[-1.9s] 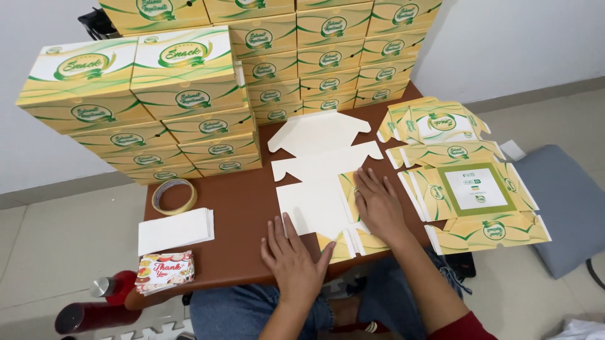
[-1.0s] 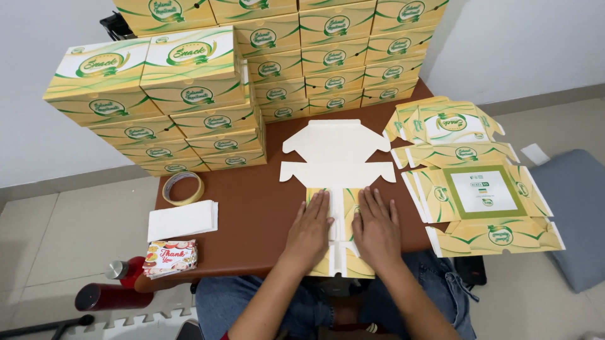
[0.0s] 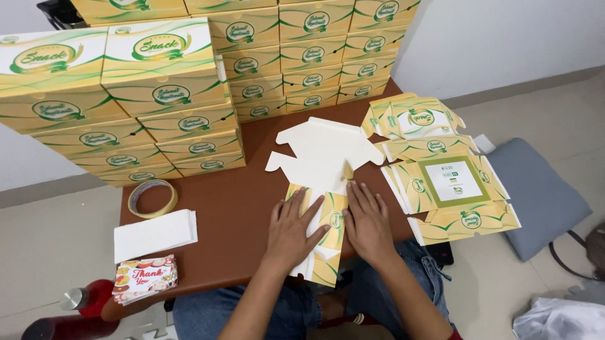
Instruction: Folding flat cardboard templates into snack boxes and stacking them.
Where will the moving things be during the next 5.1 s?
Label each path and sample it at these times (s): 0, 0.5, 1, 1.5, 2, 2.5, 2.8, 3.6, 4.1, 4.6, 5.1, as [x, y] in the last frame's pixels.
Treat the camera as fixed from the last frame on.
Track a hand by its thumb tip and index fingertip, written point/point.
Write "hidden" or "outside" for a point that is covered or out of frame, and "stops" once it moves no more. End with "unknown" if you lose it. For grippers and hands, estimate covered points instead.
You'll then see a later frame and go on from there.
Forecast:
yellow and green cardboard snack box: [320, 192] [320, 193] [318, 193] [316, 192] [319, 204] [315, 206] [316, 205] [315, 206] [329, 213] [325, 221] [307, 212]
left hand: [329, 225]/[322, 199] [304, 209]/[311, 195] [300, 189]/[283, 148] [296, 175]/[311, 157] [295, 194]/[300, 182] [294, 194]/[298, 180] [295, 194]/[299, 179] [293, 166]/[298, 148] [292, 184]/[283, 164] [268, 244]/[255, 234] [339, 233]/[330, 211]
right hand: [345, 210]/[348, 186] [346, 189]/[340, 173] [345, 190]/[340, 172] [347, 193]/[335, 175] [351, 190]/[340, 175] [340, 177]/[325, 169] [336, 166]/[323, 149] [333, 155]/[321, 139] [404, 279]/[406, 240] [410, 214]/[417, 189] [398, 211]/[389, 198]

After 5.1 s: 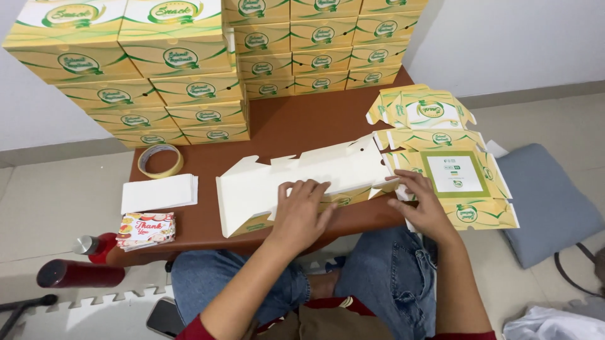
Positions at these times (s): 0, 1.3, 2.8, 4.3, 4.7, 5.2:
yellow and green cardboard snack box: [304, 184] [308, 188] [307, 181] [310, 170] stops
left hand: [331, 206]/[326, 185] [346, 214]/[355, 214] [285, 241]/[287, 239] [288, 222]/[288, 218] [290, 222]/[289, 217] [293, 226]/[294, 218]
right hand: [392, 194]/[385, 181] [399, 187]/[375, 183] [333, 238]/[321, 218] [351, 195]/[350, 184] [337, 203]/[338, 197] [338, 204]/[326, 198]

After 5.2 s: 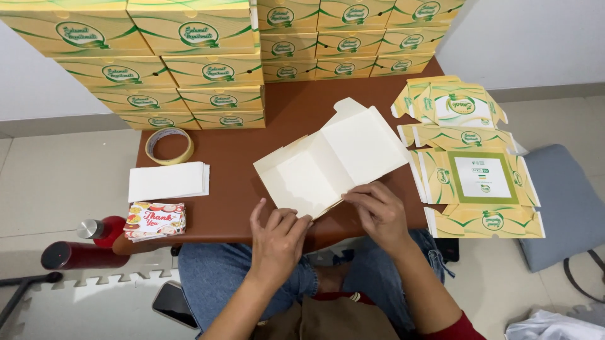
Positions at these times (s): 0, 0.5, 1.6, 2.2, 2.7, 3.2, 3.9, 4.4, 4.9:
yellow and green cardboard snack box: [326, 165] [314, 172] [312, 179] [315, 176] [339, 173] [332, 150] stops
white paper liner sheet: [167, 181] [167, 181] [167, 181] [167, 181] [167, 181] [167, 181] [167, 175] [162, 171] [318, 169]
left hand: [305, 226]/[306, 218] [316, 231]/[316, 220] [278, 206]/[280, 205] [313, 222]/[321, 215] [309, 241]/[307, 225] [180, 192]/[180, 178] [135, 186]/[132, 175] [157, 183]/[154, 171] [289, 160]/[293, 140]
right hand: [354, 205]/[342, 199] [365, 200]/[346, 187] [344, 234]/[343, 231] [337, 232]/[335, 229] [341, 245]/[339, 217] [282, 216]/[277, 199] [191, 185]/[185, 184] [185, 163]/[179, 162] [340, 170]/[338, 166]

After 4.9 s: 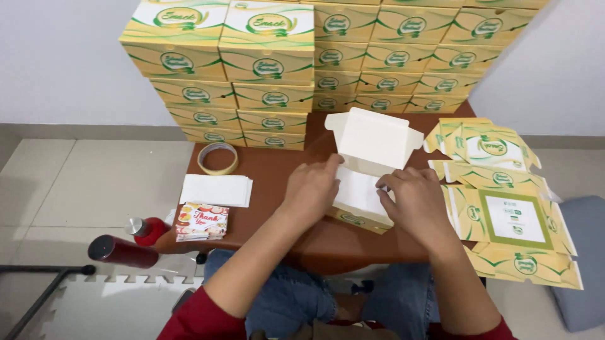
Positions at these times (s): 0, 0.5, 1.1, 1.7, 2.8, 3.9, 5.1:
yellow and green cardboard snack box: [369, 175] [369, 175] [380, 172] [377, 195] [374, 206] [371, 207] outside
white paper liner sheet: [359, 191] [368, 183] [372, 197] [372, 197] hidden hidden hidden
left hand: [332, 180]/[337, 162] [340, 172]/[349, 168] [335, 140]/[334, 106] [334, 179]/[341, 162] [331, 229]/[339, 198] [340, 233]/[345, 228] outside
right hand: [380, 193]/[379, 189] [380, 182]/[382, 182] [435, 156]/[441, 135] [428, 193]/[420, 171] [420, 234]/[421, 208] [407, 239]/[407, 230] [214, 21]/outside

